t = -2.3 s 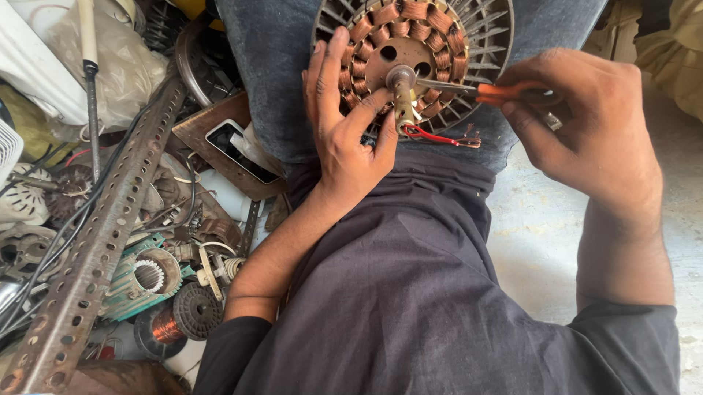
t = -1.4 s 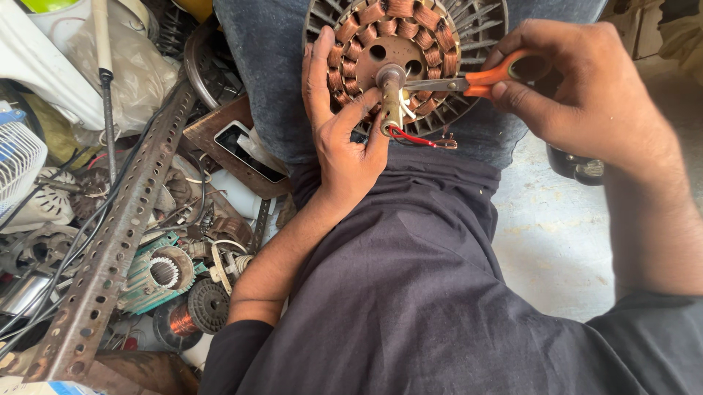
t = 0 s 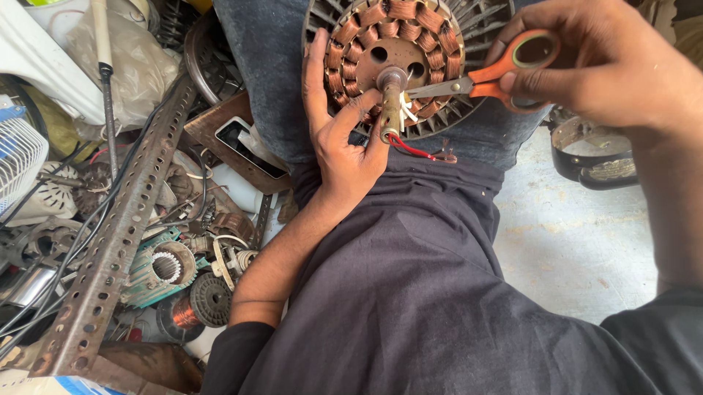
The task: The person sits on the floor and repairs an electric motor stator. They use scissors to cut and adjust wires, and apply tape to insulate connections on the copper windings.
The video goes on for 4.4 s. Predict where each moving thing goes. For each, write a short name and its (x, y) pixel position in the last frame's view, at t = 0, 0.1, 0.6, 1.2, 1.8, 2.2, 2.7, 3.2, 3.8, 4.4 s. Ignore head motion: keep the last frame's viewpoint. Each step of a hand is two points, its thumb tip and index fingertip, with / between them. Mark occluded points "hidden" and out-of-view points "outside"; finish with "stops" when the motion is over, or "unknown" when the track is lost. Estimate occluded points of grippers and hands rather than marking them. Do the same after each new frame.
copper-wound motor stator with shaft and wires: (393, 60) (393, 60) (393, 61) (390, 61) (387, 65) (384, 59) (380, 59) (377, 59) (379, 63) (382, 61)
orange-handled scissors: (477, 83) (476, 82) (473, 78) (470, 74) (471, 82) (471, 75) (463, 87) (453, 81) (464, 81) (463, 81)
left hand: (391, 109)/(385, 98) (392, 109)/(383, 97) (388, 107)/(386, 87) (378, 106)/(385, 91) (376, 105)/(382, 105) (382, 107)/(383, 93) (379, 107)/(375, 99) (379, 106)/(373, 88) (381, 108)/(379, 101) (387, 109)/(381, 102)
right hand: (505, 82)/(496, 69) (506, 78)/(495, 67) (497, 62)/(491, 46) (505, 74)/(486, 46) (505, 80)/(482, 47) (509, 75)/(491, 55) (497, 94)/(491, 59) (488, 72)/(473, 47) (502, 79)/(483, 45) (501, 81)/(482, 58)

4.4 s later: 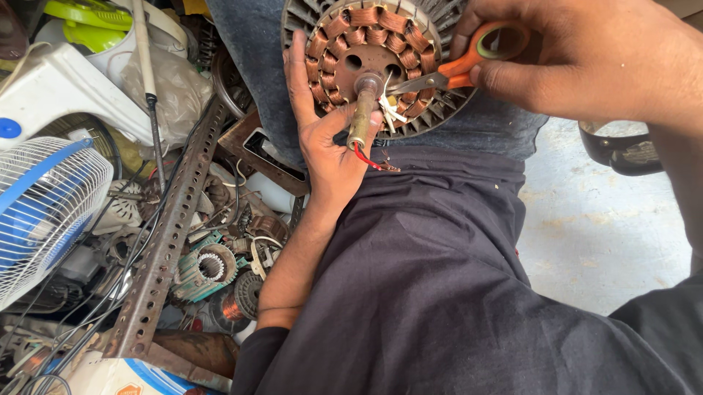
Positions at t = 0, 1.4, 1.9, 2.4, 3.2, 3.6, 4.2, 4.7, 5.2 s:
orange-handled scissors: (448, 77) (447, 86) (448, 84) (450, 86) (441, 84) (434, 89) (446, 149) (412, 174) (431, 164)
right hand: (487, 73)/(465, 51) (485, 85)/(470, 68) (481, 81)/(468, 66) (487, 76)/(470, 69) (468, 87)/(458, 85) (465, 87)/(457, 85) (459, 158)/(466, 146) (413, 188)/(424, 172) (434, 181)/(441, 155)

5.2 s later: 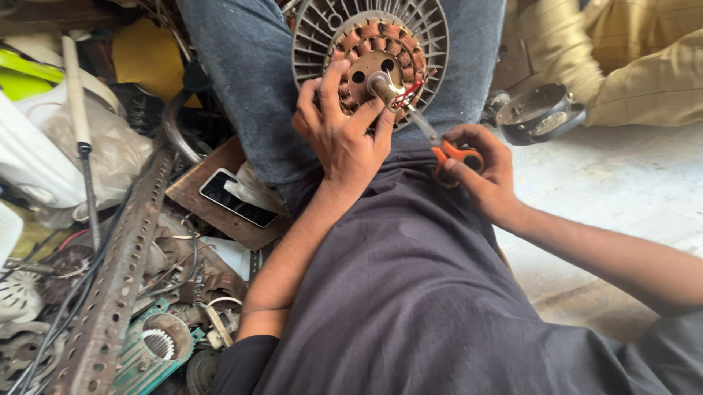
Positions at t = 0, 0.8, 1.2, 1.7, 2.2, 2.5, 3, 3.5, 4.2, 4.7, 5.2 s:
orange-handled scissors: (440, 147) (442, 137) (452, 124) (473, 86) (482, 76) (481, 78) (476, 77) (458, 101) (454, 94) (450, 86) (450, 88)
right hand: (446, 161)/(447, 138) (441, 154)/(442, 134) (455, 144)/(453, 122) (470, 127)/(460, 111) (475, 120)/(464, 105) (475, 121)/(464, 105) (469, 118)/(458, 105) (453, 141)/(450, 126) (452, 134)/(449, 125) (447, 122)/(448, 122) (446, 121)/(451, 123)

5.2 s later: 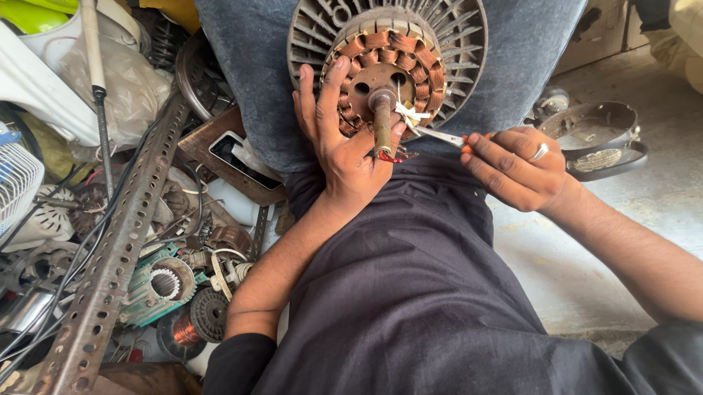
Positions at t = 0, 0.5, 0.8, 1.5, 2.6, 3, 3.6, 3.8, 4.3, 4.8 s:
copper-wound motor stator with shaft and wires: (383, 82) (382, 81) (377, 81) (376, 85) (373, 102) (376, 97) (374, 85) stops
orange-handled scissors: (462, 143) (481, 145) (453, 155) (444, 90) (416, 106) stops
left hand: (403, 124)/(392, 124) (404, 126)/(390, 127) (397, 126)/(390, 124) (392, 135)/(383, 128) (369, 144)/(367, 135) (377, 134)/(377, 126) (383, 131)/(377, 125) (383, 131)/(377, 123) (383, 130)/(379, 122) (372, 128)/(373, 117)
right hand: (464, 149)/(468, 154) (494, 149)/(491, 152) (472, 152)/(468, 157) (469, 86)/(476, 68) (399, 144)/(377, 138) (393, 128)/(369, 113) (416, 126)/(408, 111) (414, 131)/(395, 114) (415, 127)/(397, 109) (415, 135)/(406, 126)

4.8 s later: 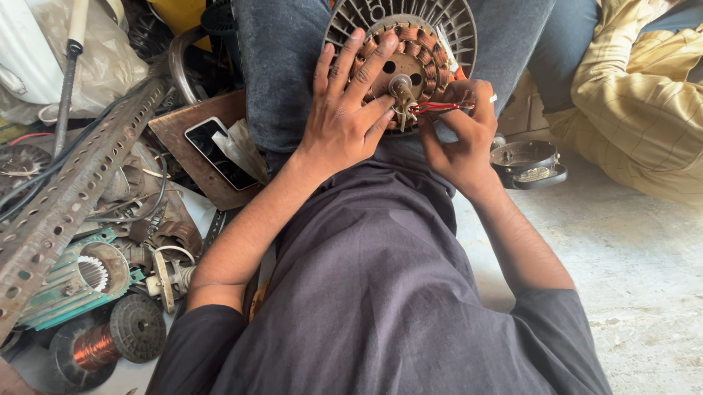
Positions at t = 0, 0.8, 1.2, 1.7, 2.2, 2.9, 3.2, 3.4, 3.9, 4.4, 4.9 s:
copper-wound motor stator with shaft and wires: (400, 74) (406, 73) (407, 73) (406, 77) (408, 75) (405, 74) (408, 79) (410, 79) (408, 80) (414, 81) (424, 104)
left hand: (389, 110)/(389, 103) (391, 99)/(386, 90) (391, 113)/(387, 103) (397, 110)/(391, 105) (396, 110)/(392, 106) (399, 116)/(395, 112) (402, 112)/(396, 107) (398, 110)/(390, 107) (399, 116)/(397, 106) (406, 107)/(397, 105) (407, 120)/(406, 112)
right hand: (426, 120)/(426, 105) (426, 120)/(427, 106) (414, 128)/(414, 115) (420, 123)/(422, 110) (414, 118)/(405, 96) (450, 105)/(464, 79) (402, 120)/(410, 89) (416, 118)/(422, 89) (488, 112)/(491, 92) (413, 124)/(429, 95) (401, 108)/(411, 83)

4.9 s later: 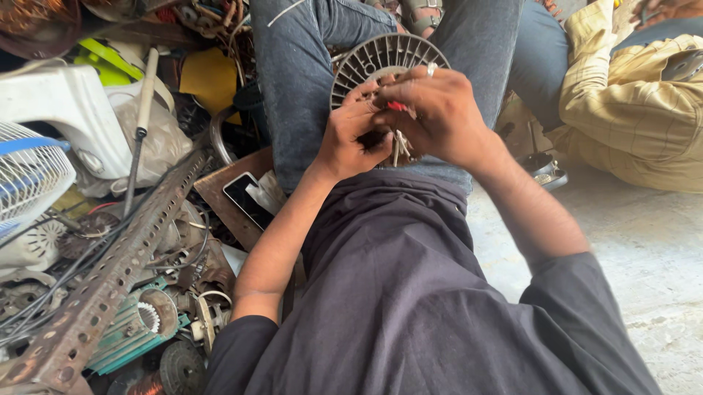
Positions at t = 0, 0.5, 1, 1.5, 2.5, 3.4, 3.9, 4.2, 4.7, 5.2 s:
copper-wound motor stator with shaft and wires: (400, 115) (399, 119) (411, 92) (418, 80) (420, 92) (423, 95) (423, 97) (425, 104) (428, 122) (438, 166)
left hand: (391, 134)/(389, 127) (388, 114)/(385, 114) (399, 74)/(398, 79) (395, 68)/(396, 74) (407, 74)/(395, 84) (405, 82)/(393, 86) (405, 77)/(407, 75) (407, 66)/(409, 74) (407, 93)/(412, 92) (447, 182)/(431, 163)
right hand: (379, 120)/(381, 97) (364, 69)/(393, 0) outside (409, 108)/(420, 103) (438, 113)/(443, 98) (432, 121)/(437, 103) (431, 97)/(446, 72) (442, 118)/(449, 99) (436, 133)/(451, 113) (459, 161)/(453, 134)

